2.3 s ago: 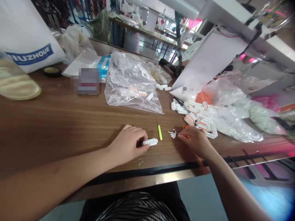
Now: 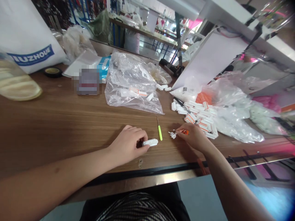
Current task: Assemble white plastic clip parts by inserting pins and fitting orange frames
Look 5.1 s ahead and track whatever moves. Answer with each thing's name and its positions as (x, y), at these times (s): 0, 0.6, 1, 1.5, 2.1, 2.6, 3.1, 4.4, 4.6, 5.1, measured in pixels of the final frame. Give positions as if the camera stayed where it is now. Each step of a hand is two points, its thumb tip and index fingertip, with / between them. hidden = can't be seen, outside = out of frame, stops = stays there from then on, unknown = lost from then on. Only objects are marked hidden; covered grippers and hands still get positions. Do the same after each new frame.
tiny white pin: hidden hidden hidden (175, 130) (153, 141) (154, 141) hidden hidden hidden hidden
tiny white pin: hidden hidden hidden hidden hidden hidden hidden (177, 134) (166, 136) (154, 140)
right hand: (178, 132)/(177, 134) (181, 131)/(179, 133) (179, 131)/(180, 134) (177, 131)/(178, 133) (155, 139)/(157, 143) (157, 142)/(155, 144) (176, 133)/(174, 134) (180, 134)/(179, 136) (169, 135)/(169, 138) (157, 139)/(158, 142)

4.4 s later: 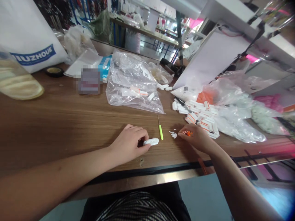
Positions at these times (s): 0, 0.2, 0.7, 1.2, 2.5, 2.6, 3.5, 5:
tiny white pin: (178, 134) (167, 136) (155, 139) (156, 140) hidden hidden hidden hidden
right hand: (181, 133)/(180, 136) (170, 135)/(170, 137) (158, 138)/(159, 141) (160, 140)/(157, 143) (179, 127)/(178, 129) (179, 128)/(178, 128) (171, 129)/(172, 132) (175, 134)/(170, 133)

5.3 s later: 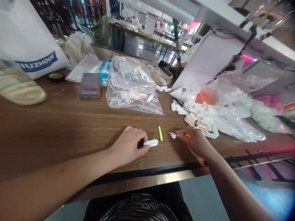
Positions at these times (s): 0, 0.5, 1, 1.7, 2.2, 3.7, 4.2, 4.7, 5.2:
tiny white pin: hidden (176, 134) (155, 141) (154, 140) hidden hidden hidden hidden hidden
tiny white pin: hidden hidden hidden hidden hidden (178, 135) (155, 141) (155, 141) hidden
right hand: (179, 134)/(176, 134) (178, 134)/(178, 137) (157, 142)/(158, 144) (158, 142)/(155, 144) (176, 134)/(172, 132) (179, 135)/(179, 137) (156, 141)/(158, 144) (158, 142)/(157, 146) (174, 135)/(172, 137)

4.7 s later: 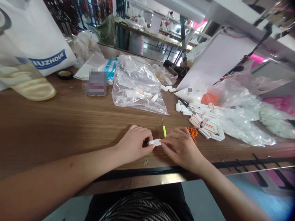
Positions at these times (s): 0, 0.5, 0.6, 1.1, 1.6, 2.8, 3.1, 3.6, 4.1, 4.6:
tiny white pin: hidden hidden hidden (181, 138) (163, 141) hidden hidden hidden hidden hidden
tiny white pin: hidden hidden hidden hidden hidden hidden (179, 138) (171, 138) (162, 141) (161, 141)
right hand: (163, 142)/(161, 146) (179, 135)/(177, 137) (185, 136)/(183, 138) (184, 138)/(182, 140) (167, 140)/(167, 143) (183, 134)/(180, 137) (181, 138)/(181, 141) (174, 139)/(175, 142) (164, 140)/(165, 144) (164, 141)/(165, 144)

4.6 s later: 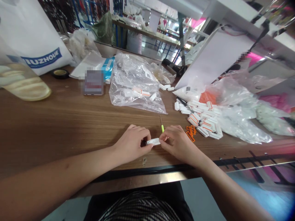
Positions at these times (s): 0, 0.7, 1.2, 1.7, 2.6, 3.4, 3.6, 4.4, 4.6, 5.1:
tiny white pin: hidden hidden hidden hidden (181, 132) (160, 139) (159, 140) (161, 141) hidden hidden
right hand: (162, 140)/(163, 144) (179, 132)/(174, 131) (178, 132)/(177, 134) (182, 131)/(181, 134) (184, 132)/(181, 133) (162, 140)/(162, 143) (161, 139)/(162, 143) (166, 143)/(162, 143) (177, 131)/(175, 133) (177, 131)/(175, 134)

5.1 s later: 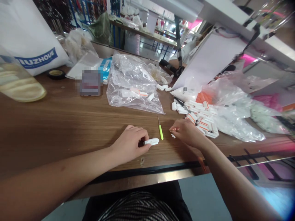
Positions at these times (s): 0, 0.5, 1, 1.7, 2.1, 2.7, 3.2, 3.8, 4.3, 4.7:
white plastic clip body: (152, 141) (152, 141) (152, 142) (151, 142) (152, 142) (152, 141) (152, 141) (150, 133) stops
small screwdriver with neon green handle: (160, 129) (160, 129) (160, 129) (160, 129) (160, 129) (160, 129) (157, 132) (171, 109) (168, 116) (164, 120)
tiny white pin: hidden hidden (171, 132) (157, 140) (156, 139) hidden hidden hidden hidden hidden
left hand: (150, 145)/(146, 144) (150, 144)/(146, 144) (150, 144)/(146, 143) (151, 144)/(146, 143) (150, 145)/(147, 144) (150, 144)/(146, 144) (150, 146)/(146, 143) (148, 136)/(145, 135) (148, 140)/(146, 136) (147, 138)/(146, 136)
right hand: (175, 130)/(173, 134) (176, 130)/(174, 133) (174, 130)/(174, 133) (159, 140)/(160, 144) (160, 142)/(158, 145) (163, 140)/(162, 143) (160, 129)/(157, 129) (164, 108)/(161, 113) (160, 113)/(157, 124) (156, 119)/(154, 129)

